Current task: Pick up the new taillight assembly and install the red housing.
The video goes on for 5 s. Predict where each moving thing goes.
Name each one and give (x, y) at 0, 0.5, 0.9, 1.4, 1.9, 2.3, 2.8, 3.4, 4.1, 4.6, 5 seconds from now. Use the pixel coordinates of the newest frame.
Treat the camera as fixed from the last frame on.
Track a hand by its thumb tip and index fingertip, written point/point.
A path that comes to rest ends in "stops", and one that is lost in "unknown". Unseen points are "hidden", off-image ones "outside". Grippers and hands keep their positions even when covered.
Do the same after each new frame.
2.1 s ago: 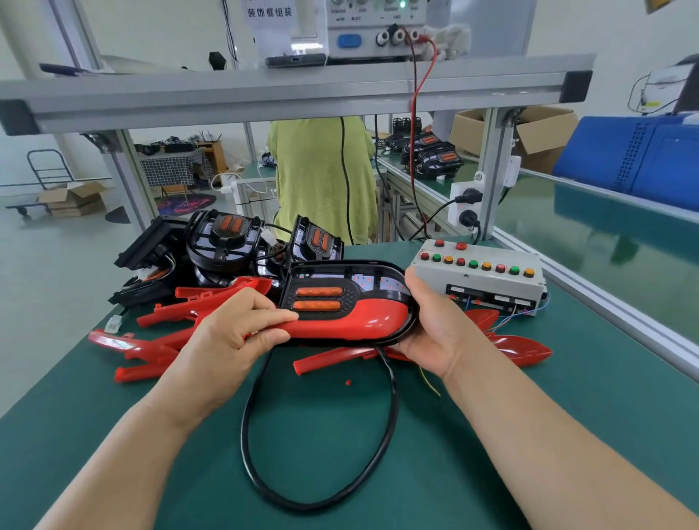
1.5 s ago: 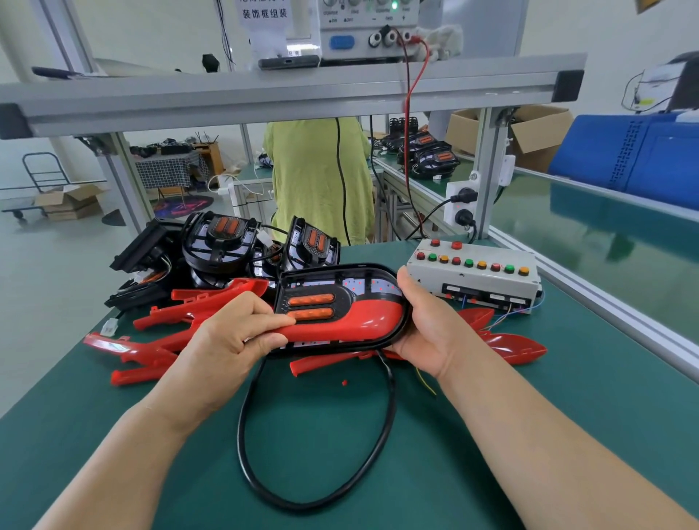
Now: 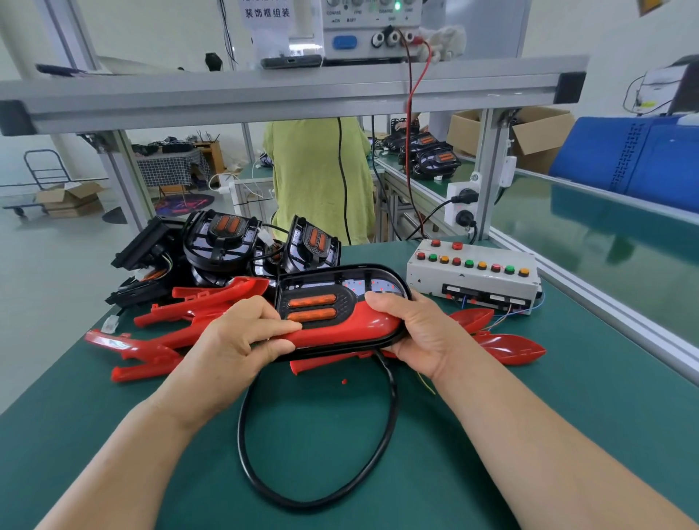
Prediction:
black taillight assembly with cable: (341, 309) (339, 304) (337, 305) (338, 300) (340, 304) (337, 313) (333, 323) (332, 329) (327, 338) stops
curved red housing cover: (352, 329) (349, 326) (347, 329) (347, 327) (350, 331) (352, 334) (349, 343) (349, 348) (341, 357) stops
curved red housing cover: (216, 298) (216, 298) (216, 298) (216, 298) (216, 298) (216, 298) (213, 298) (223, 289) (315, 297) (324, 298) (322, 299)
left hand: (290, 344)/(304, 327) (285, 321)/(299, 341) (285, 326)/(301, 341) (286, 322)/(296, 337) (293, 328)/(300, 343) (211, 294)/(213, 297) (183, 318)/(178, 300) (198, 293)/(215, 287) (272, 295)/(275, 290) (283, 313)/(289, 295) (282, 313)/(290, 295)
right hand: (363, 304)/(359, 289) (363, 300)/(355, 284) (362, 305)/(357, 283) (363, 301)/(357, 280) (365, 305)/(356, 283) (382, 273)/(356, 285) (374, 280)/(352, 292) (384, 272)/(353, 293) (378, 280)/(353, 282) (369, 284)/(347, 283) (367, 286)/(346, 283)

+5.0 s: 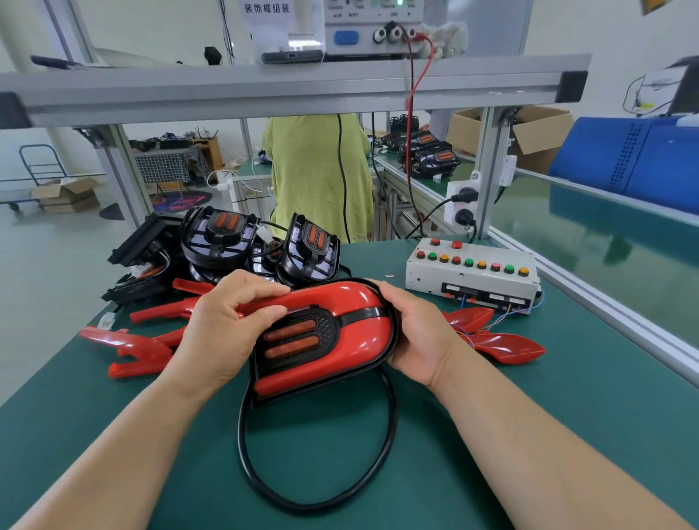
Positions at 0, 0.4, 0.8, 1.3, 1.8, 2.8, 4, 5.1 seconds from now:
black taillight assembly with cable: (324, 339) (324, 340) (325, 341) (327, 337) (328, 336) (329, 334) (330, 334) (291, 299)
curved red housing cover: (337, 358) (337, 359) (337, 363) (340, 360) (340, 359) (341, 359) (344, 359) (296, 296)
curved red housing cover: (322, 296) (323, 297) (325, 301) (326, 298) (326, 296) (326, 296) (327, 296) (272, 265)
left hand: (281, 310)/(289, 292) (284, 311)/(293, 291) (289, 316)/(297, 297) (266, 288)/(291, 301) (274, 304)/(292, 310) (276, 301)/(288, 302) (276, 301)/(293, 299) (239, 278)/(270, 297)
right hand: (367, 284)/(345, 281) (376, 277)/(347, 281) (350, 298)/(348, 284) (353, 295)/(354, 284) (355, 299)/(351, 293) (358, 296)/(352, 293) (364, 288)/(348, 291) (352, 323)/(338, 324)

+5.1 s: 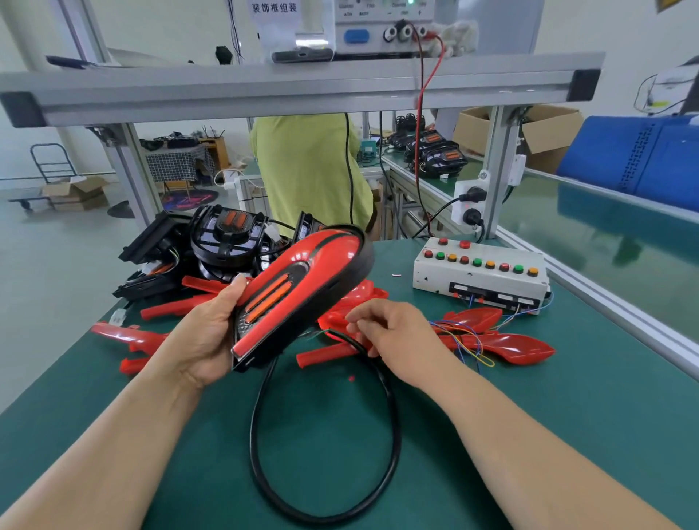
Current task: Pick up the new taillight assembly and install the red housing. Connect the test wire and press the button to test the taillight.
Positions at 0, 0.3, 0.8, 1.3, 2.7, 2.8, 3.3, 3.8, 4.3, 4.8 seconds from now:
black taillight assembly with cable: (300, 297) (296, 299) (290, 302) (289, 307) (347, 361) stops
curved red housing cover: (305, 294) (297, 293) (281, 289) (283, 305) (358, 373) stops
curved red housing cover: (282, 263) (282, 268) (299, 260) (285, 272) (356, 331) stops
multicolored test wires with white connector: (463, 339) (463, 339) (463, 339) (463, 339) (463, 339) (463, 339) (452, 317) (400, 284) (392, 287) (387, 289)
left hand: (249, 276)/(279, 295) (252, 279)/(276, 298) (257, 279)/(276, 303) (251, 281)/(272, 308) (328, 275)/(346, 278) (313, 272)/(331, 277) (264, 281)/(278, 293) (332, 296)/(344, 309) (324, 265)/(320, 280) (327, 275)/(336, 250)
right hand: (361, 322)/(346, 322) (341, 353)/(321, 352) (316, 378)/(265, 358) (350, 318)/(349, 316) (406, 285)/(400, 266) (427, 291)/(429, 284) (473, 323)/(461, 323) (410, 285)/(400, 281) (379, 287)/(379, 283) (379, 293)/(371, 279)

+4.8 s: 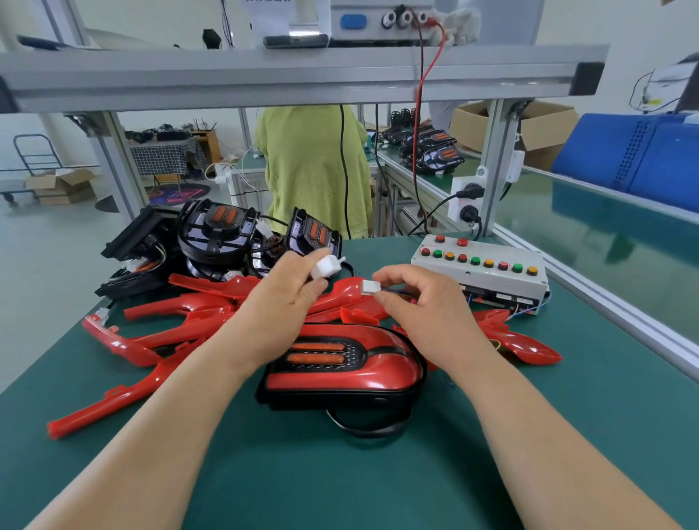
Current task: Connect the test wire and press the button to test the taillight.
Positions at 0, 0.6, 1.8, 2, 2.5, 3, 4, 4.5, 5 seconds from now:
multicolored test wires with white connector: (386, 291) (381, 289) (376, 295) (373, 299) (373, 296) (428, 306) stops
left hand: (321, 275)/(331, 247) (345, 302)/(359, 284) (343, 300)/(348, 286) (339, 298)/(338, 287) (338, 295)/(343, 285) (285, 295)/(304, 286) stops
right hand: (376, 293)/(368, 278) (370, 291)/(364, 275) (360, 301)/(363, 289) (360, 304)/(359, 298) (363, 301)/(361, 298) (417, 270)/(409, 278) (383, 286)/(413, 280) (414, 268)/(435, 237) (428, 277)/(447, 249)

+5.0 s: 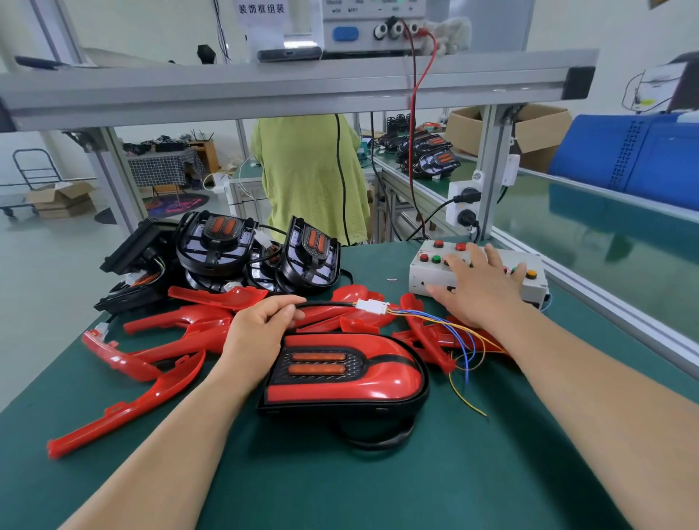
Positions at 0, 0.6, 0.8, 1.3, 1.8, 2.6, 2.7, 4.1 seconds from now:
multicolored test wires with white connector: (433, 320) (433, 320) (433, 320) (433, 320) (433, 320) (433, 320) (382, 307) (370, 320)
left hand: (289, 306)/(307, 298) (290, 306)/(307, 297) (290, 306)/(307, 298) (291, 306)/(308, 297) (291, 306)/(308, 296) (288, 305)/(306, 297) (286, 304)/(304, 296) (336, 320)/(348, 307)
right hand: (428, 283)/(446, 254) (427, 290)/(445, 254) (428, 291)/(445, 254) (429, 290)/(445, 255) (432, 295)/(445, 253) (389, 274)/(418, 305) (371, 294)/(401, 318) (344, 327)/(343, 312)

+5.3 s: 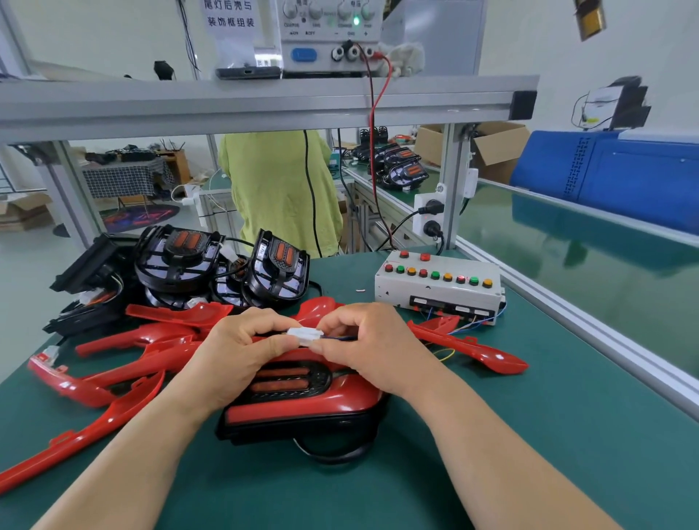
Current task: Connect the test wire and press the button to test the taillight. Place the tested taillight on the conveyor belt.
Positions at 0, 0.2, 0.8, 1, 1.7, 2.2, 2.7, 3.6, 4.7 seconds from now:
black taillight assembly with cable: (304, 393) (304, 393) (304, 393) (304, 393) (304, 393) (249, 303) (247, 284) (479, 246) outside
curved red housing cover: (315, 405) (315, 405) (315, 405) (315, 405) (315, 405) (250, 311) (253, 288) (518, 267) outside
curved red housing cover: (305, 356) (305, 356) (305, 356) (305, 356) (305, 356) (223, 267) (218, 254) (463, 205) outside
multicolored test wires with white connector: (330, 338) (331, 333) (330, 332) (357, 309) (363, 330) (357, 337) stops
left hand: (298, 339)/(310, 330) (300, 335)/(310, 324) (301, 335)/(311, 324) (270, 321)/(277, 308) (278, 336)/(250, 369) (199, 281)/(210, 301) (182, 281)/(200, 289) (375, 239)/(395, 246) outside
right hand: (312, 345)/(314, 337) (312, 340)/(315, 329) (310, 340)/(314, 331) (343, 316)/(347, 313) (367, 332)/(352, 325) (369, 293)/(359, 285) (358, 271)/(336, 278) (527, 215)/(521, 205) outside

